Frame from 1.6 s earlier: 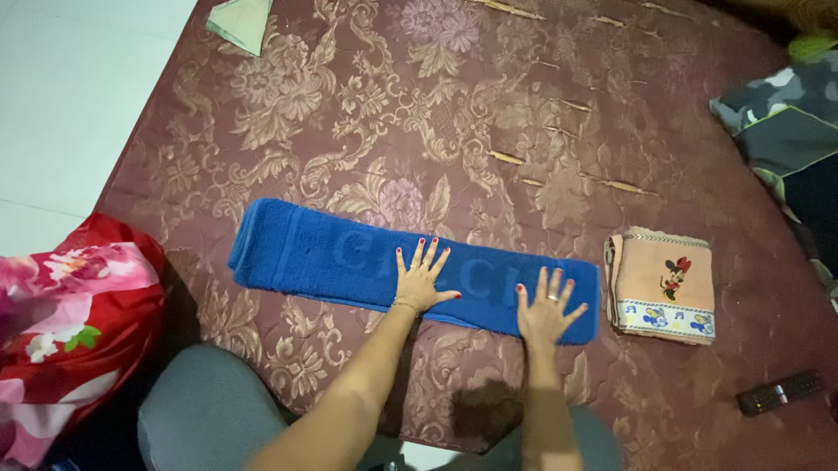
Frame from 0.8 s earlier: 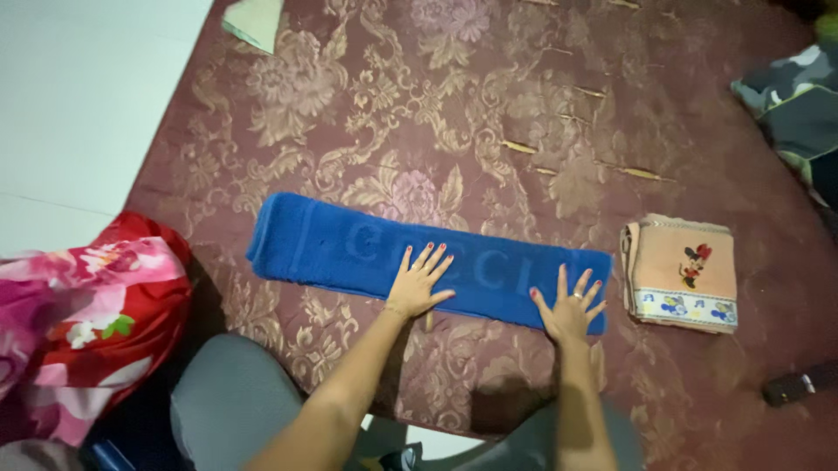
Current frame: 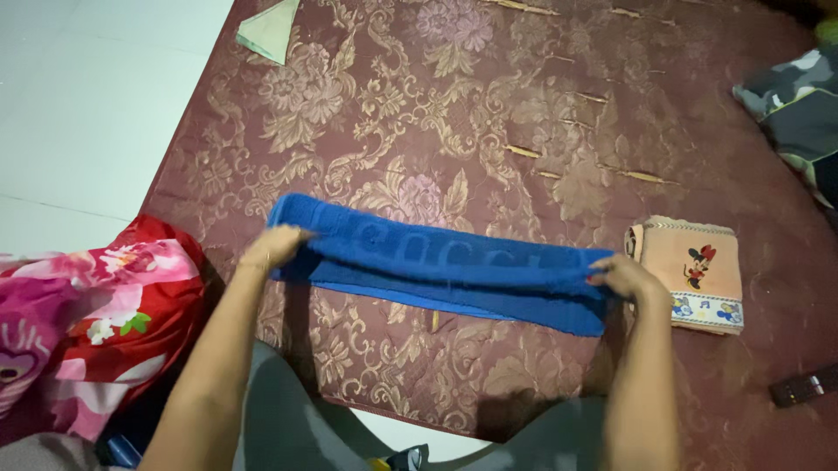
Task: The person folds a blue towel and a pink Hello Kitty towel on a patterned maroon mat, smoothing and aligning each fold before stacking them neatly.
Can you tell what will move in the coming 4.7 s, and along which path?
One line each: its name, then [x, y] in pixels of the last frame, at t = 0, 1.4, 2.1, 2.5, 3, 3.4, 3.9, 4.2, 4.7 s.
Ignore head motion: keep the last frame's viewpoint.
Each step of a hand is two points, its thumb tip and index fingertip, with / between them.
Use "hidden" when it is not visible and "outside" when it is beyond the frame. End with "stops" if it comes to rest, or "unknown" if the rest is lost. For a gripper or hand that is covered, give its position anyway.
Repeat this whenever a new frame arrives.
blue towel: [440, 263] [444, 230] [444, 215] [447, 217] [448, 218] [446, 214] [446, 214] [447, 214] [445, 238]
left hand: [291, 243]/[316, 236] [303, 240]/[317, 233] [298, 167]/[306, 156] [293, 221]/[300, 203] [301, 207]/[301, 190] [346, 254]/[336, 219] [316, 279]/[327, 251] [303, 265]/[323, 251] [302, 299]/[314, 281]
right hand: [592, 282]/[588, 274] [595, 284]/[586, 277] [601, 231]/[589, 212] [595, 253]/[590, 245] [604, 231]/[600, 226] [534, 281]/[556, 246] [567, 304]/[554, 278] [576, 304]/[562, 277] [592, 342]/[568, 325]

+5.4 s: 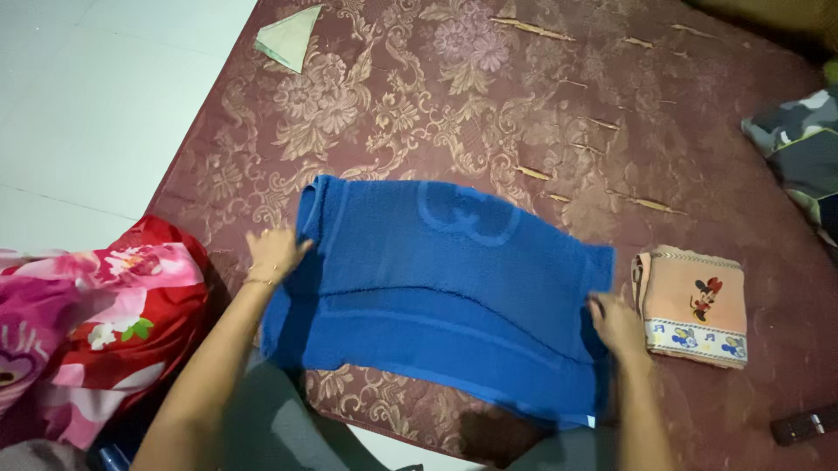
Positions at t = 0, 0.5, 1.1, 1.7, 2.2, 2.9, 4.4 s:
left hand: [313, 244]/[290, 236] [346, 207]/[337, 175] [318, 180]/[313, 169] [406, 224]/[398, 196] [377, 247]/[367, 212] [320, 167]/[329, 163] [372, 241]/[365, 213]
right hand: [594, 303]/[596, 299] [560, 259]/[576, 243] [592, 239]/[603, 239] [518, 255]/[536, 235] [539, 298]/[559, 262] [630, 227]/[624, 208] [532, 277]/[556, 258]

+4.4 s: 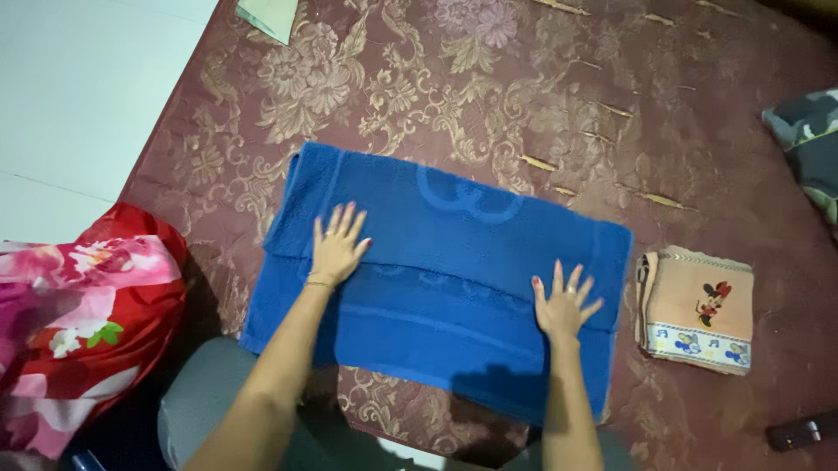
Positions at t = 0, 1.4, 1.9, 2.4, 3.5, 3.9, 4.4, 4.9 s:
blue towel: [440, 277] [440, 277] [443, 277] [451, 255] [448, 236] [450, 239] [451, 239] [453, 272]
left hand: [368, 242]/[361, 212] [331, 340]/[334, 288] [336, 335]/[358, 314] [327, 326]/[347, 301] [291, 155]/[279, 153] [400, 258]/[394, 218] [331, 254]/[359, 240] [320, 293]/[358, 275]
right hand: [536, 282]/[563, 262] [522, 359]/[526, 328] [525, 378]/[502, 355] [546, 316]/[539, 299] [620, 240]/[627, 243] [521, 287]/[534, 260] [596, 330]/[583, 290] [615, 365]/[589, 328]

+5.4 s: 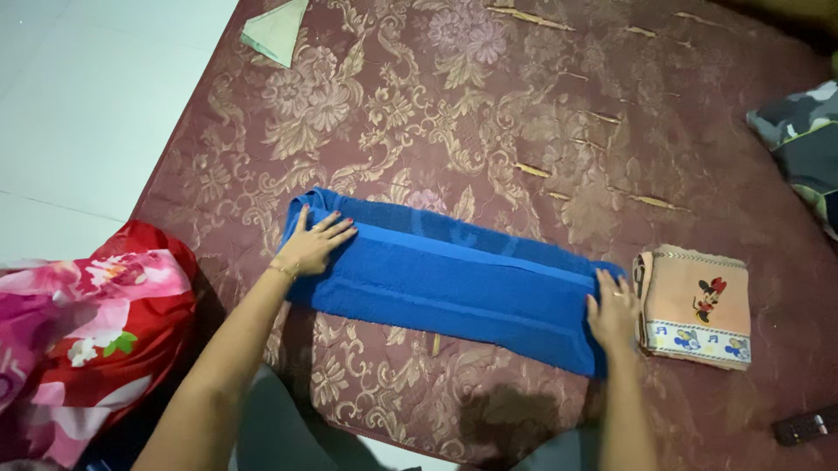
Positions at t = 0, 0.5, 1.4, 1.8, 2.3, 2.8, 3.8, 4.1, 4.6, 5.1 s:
blue towel: [450, 277] [444, 273] [441, 272] [441, 272] [440, 272] [442, 270] [389, 261] stops
left hand: [322, 256]/[351, 226] [307, 241]/[300, 217] [349, 243]/[327, 215] [344, 234]/[321, 208] [461, 289]/[450, 252] [465, 300]/[450, 254] [436, 266]/[423, 231] [440, 266]/[430, 234] [431, 269]/[422, 239] [431, 277]/[418, 246]
right hand: [590, 296]/[600, 272] [588, 276]/[602, 258] [547, 290]/[568, 269] [550, 290]/[571, 269] [577, 291]/[623, 293] [576, 306]/[594, 302] [446, 277]/[461, 255] [426, 294]/[446, 257] [431, 290]/[448, 260] [472, 278]/[490, 255]

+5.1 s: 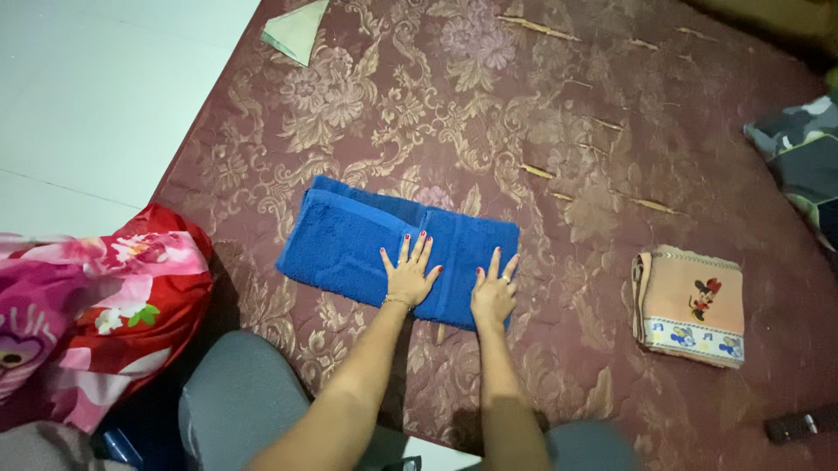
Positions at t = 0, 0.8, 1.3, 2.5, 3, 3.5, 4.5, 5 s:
blue towel: [399, 253] [460, 275] [487, 273] [463, 270] stops
left hand: [439, 270]/[428, 240] [494, 290]/[482, 258] [451, 250]/[439, 224] [458, 280]/[450, 249] [461, 274]/[445, 238] [466, 274]/[446, 237] [463, 268]/[446, 232] [461, 265]/[443, 230]
right hand: [480, 272]/[498, 251] [549, 285]/[562, 272] [512, 260]/[555, 240] [485, 264]/[499, 245] [476, 266]/[497, 243] [475, 262]/[494, 240] [474, 259]/[495, 238] [472, 275]/[498, 250]

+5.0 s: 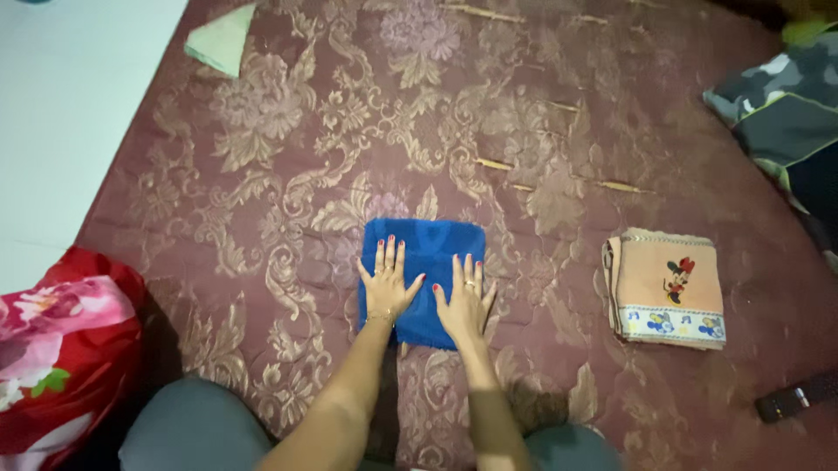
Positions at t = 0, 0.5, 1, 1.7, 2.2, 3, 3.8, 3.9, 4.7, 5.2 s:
peach Minnie Mouse towel: [665, 288] [665, 288] [665, 288] [665, 288] [665, 288] [665, 288] [665, 288] [665, 288] [661, 288] [544, 300]
left hand: [425, 277]/[401, 242] [426, 276]/[404, 242] [433, 292]/[415, 264] [443, 287]/[412, 255] [441, 285]/[410, 253] [454, 290]/[428, 258] [492, 297]/[476, 258] [492, 298]/[476, 259] [487, 294]/[474, 261] [480, 285]/[475, 259]
right hand: [436, 287]/[459, 257] [433, 290]/[453, 260] [439, 290]/[460, 260] [458, 289]/[473, 262] [482, 313]/[516, 280] [484, 311]/[513, 283] [493, 306]/[518, 280] [519, 287]/[538, 279] [628, 293]/[645, 272] [501, 300]/[528, 279]

